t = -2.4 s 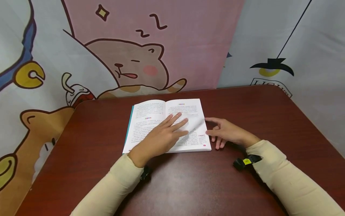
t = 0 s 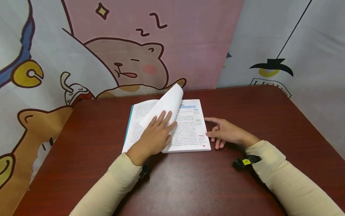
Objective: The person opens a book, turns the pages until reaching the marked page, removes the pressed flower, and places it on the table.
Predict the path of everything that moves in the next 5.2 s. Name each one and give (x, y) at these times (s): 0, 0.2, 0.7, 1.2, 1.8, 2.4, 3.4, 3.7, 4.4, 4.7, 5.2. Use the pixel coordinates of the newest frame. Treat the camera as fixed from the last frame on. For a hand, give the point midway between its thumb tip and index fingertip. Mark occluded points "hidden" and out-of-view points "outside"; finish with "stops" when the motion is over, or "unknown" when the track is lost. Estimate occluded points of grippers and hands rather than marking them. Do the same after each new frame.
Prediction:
left hand: (177, 129) (176, 129) (175, 127) (173, 126) (170, 128) (173, 129) (185, 141) stops

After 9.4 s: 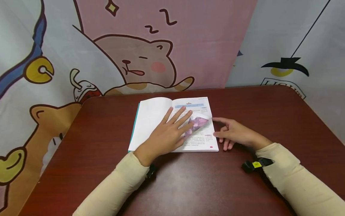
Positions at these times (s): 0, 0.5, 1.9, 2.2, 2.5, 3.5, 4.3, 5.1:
left hand: (194, 132) (193, 130) (187, 129) (186, 129) (185, 130) (184, 129) stops

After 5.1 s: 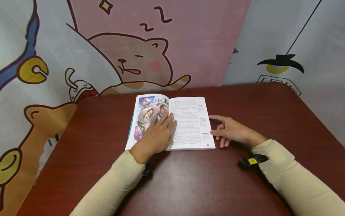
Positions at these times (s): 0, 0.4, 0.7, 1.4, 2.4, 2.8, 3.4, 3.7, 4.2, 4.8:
left hand: (178, 128) (180, 128) (185, 132) (190, 140) (189, 138) (189, 136) (192, 127) (192, 125) (191, 129) (190, 130)

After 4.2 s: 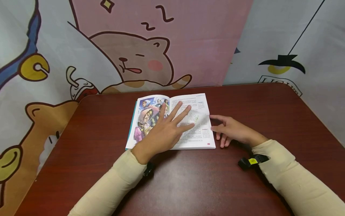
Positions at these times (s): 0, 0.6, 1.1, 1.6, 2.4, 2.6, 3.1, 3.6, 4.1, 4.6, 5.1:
left hand: (191, 128) (190, 130) (188, 128) (184, 129) (182, 129) (182, 129) (181, 128) (183, 130) (189, 135) (190, 138) (190, 138)

